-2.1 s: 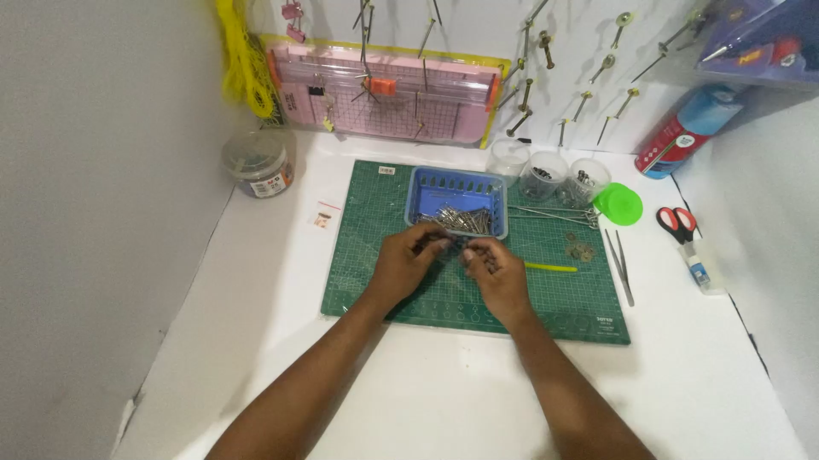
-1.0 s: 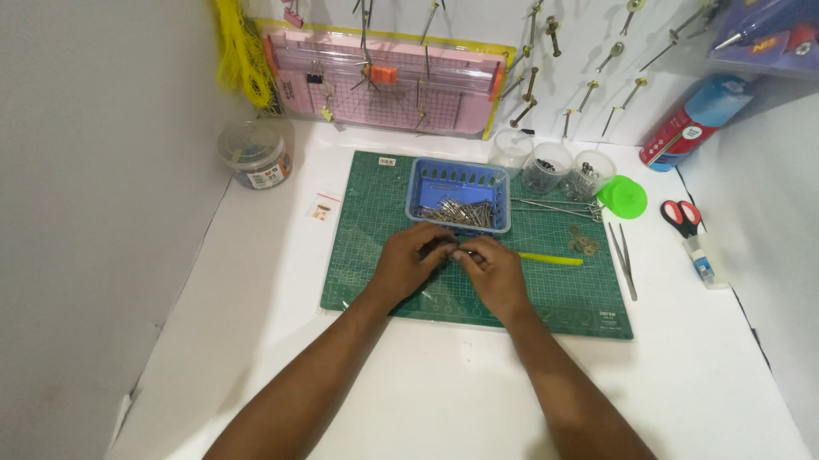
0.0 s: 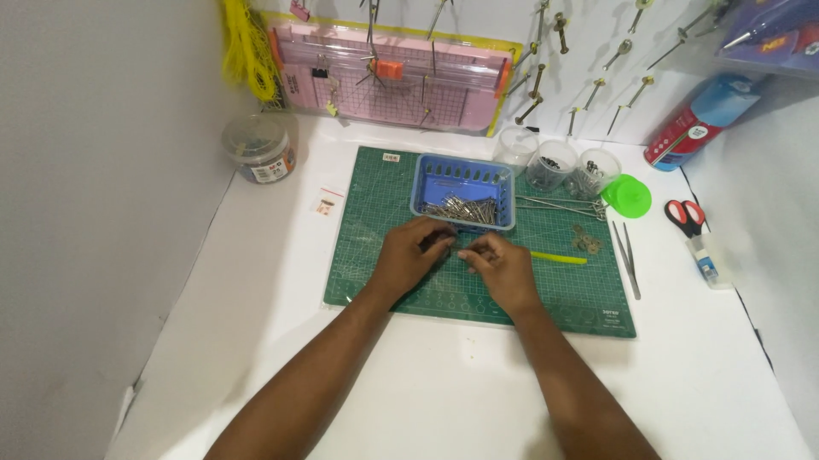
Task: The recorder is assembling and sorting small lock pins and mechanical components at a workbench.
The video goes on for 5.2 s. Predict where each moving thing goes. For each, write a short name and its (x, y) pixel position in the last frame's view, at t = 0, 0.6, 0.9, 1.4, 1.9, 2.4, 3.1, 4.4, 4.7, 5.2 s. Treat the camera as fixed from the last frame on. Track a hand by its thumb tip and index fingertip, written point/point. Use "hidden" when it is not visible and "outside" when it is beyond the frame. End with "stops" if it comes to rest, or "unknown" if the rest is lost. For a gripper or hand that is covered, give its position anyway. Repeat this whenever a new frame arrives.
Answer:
bunch of dark metal pins: (447, 239) (452, 249) (453, 244) (432, 209) (378, 184) (384, 185) (386, 185) (447, 231) (447, 239) (451, 249)
left hand: (451, 243)/(450, 230) (455, 253)/(457, 242) (454, 246)/(457, 234) (430, 213)/(430, 199) (375, 183)/(373, 173) (381, 185)/(380, 175) (383, 184)/(382, 175) (442, 234)/(442, 222) (447, 242)/(448, 228) (452, 251)/(453, 240)
right hand: (461, 255)/(467, 252) (454, 258)/(456, 251) (453, 260)/(457, 251) (460, 256)/(463, 231) (441, 188)/(439, 177) (426, 200)/(417, 194) (437, 192)/(427, 184) (461, 247)/(457, 236) (452, 253)/(451, 241) (451, 260)/(454, 253)

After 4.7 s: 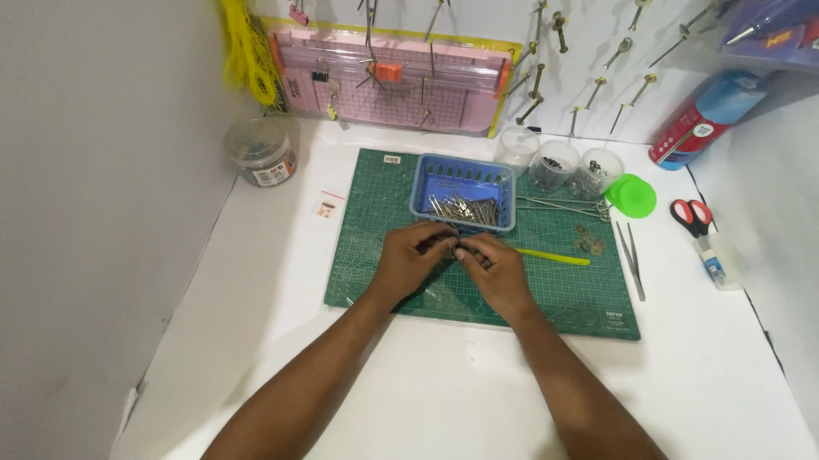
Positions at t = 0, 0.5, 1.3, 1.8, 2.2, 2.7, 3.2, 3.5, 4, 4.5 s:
bunch of dark metal pins: (453, 241) (457, 251) (429, 220) (428, 218) (429, 217) (452, 229) (460, 245) stops
left hand: (453, 244)/(454, 230) (457, 253)/(458, 243) (431, 221)/(430, 213) (430, 221)/(430, 213) (431, 220)/(431, 211) (447, 235)/(444, 222) (458, 249)/(458, 240) stops
right hand: (457, 255)/(457, 243) (457, 263)/(460, 255) (484, 195)/(481, 190) (482, 206)/(481, 197) (475, 199)/(479, 186) (470, 244)/(471, 231) (467, 253)/(470, 243) stops

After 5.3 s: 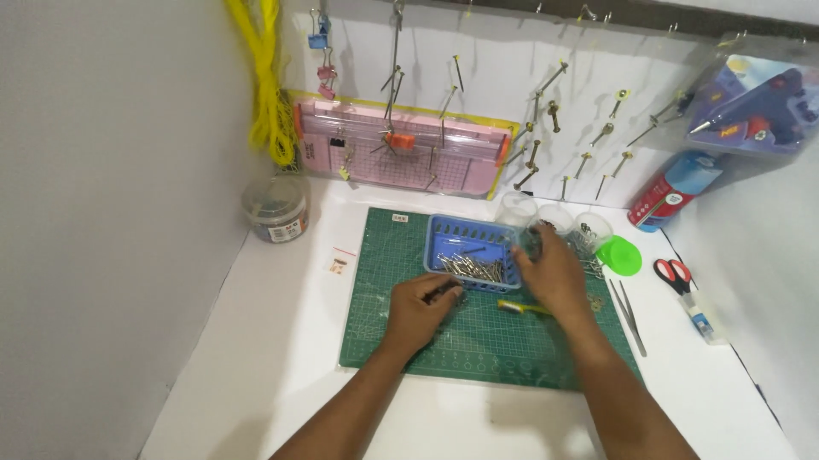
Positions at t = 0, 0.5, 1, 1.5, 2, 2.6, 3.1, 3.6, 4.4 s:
blue plastic basket of metal pins: (472, 252) (431, 229) (402, 218) (402, 218) (415, 223) stops
bunch of dark metal pins: (456, 289) (356, 233) (343, 239) (351, 239) (481, 294) (493, 306) stops
left hand: (459, 293)/(458, 282) (349, 230)/(347, 222) (337, 236)/(335, 227) (348, 235)/(345, 226) (478, 293)/(480, 285) (495, 307)/(498, 302) (492, 306)/(495, 292) stops
right hand: (514, 249)/(528, 227) (472, 240)/(469, 233) (442, 226)/(440, 221) (454, 228)/(452, 225) (492, 310)/(488, 294) (488, 319)/(486, 315) stops

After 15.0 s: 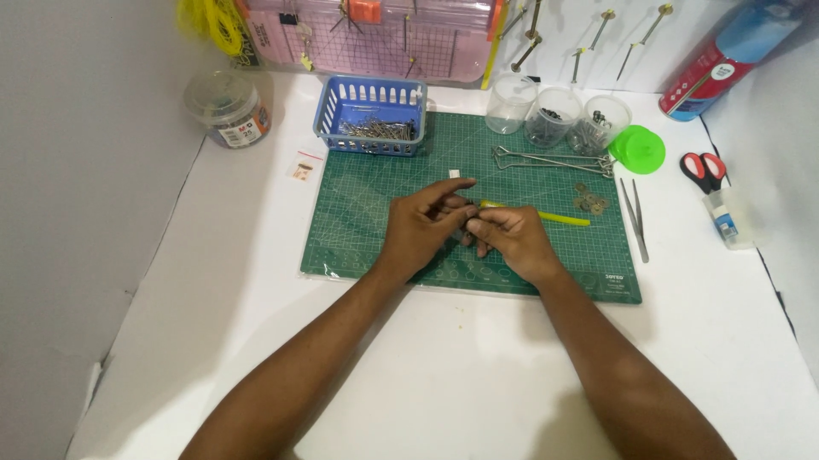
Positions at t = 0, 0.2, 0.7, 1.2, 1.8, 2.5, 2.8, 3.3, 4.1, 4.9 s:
bunch of dark metal pins: (470, 217) (470, 217) (468, 215) (469, 217) (479, 224) (455, 208) (463, 171) (479, 212) (485, 218) (487, 221)
left hand: (472, 211)/(472, 183) (472, 212)/(473, 186) (468, 205)/(469, 193) (468, 208)/(471, 192) (475, 224)/(465, 213) (434, 208)/(430, 203) (459, 179)/(456, 185) (479, 213)/(475, 224) (485, 223)/(483, 231) (486, 227)/(485, 237)
right hand: (471, 225)/(463, 225) (471, 224)/(463, 226) (471, 222)/(462, 220) (468, 227)/(462, 225) (467, 236)/(461, 232) (467, 227)/(466, 212) (497, 199)/(496, 181) (490, 207)/(490, 196) (493, 206)/(489, 201) (495, 205)/(497, 189)

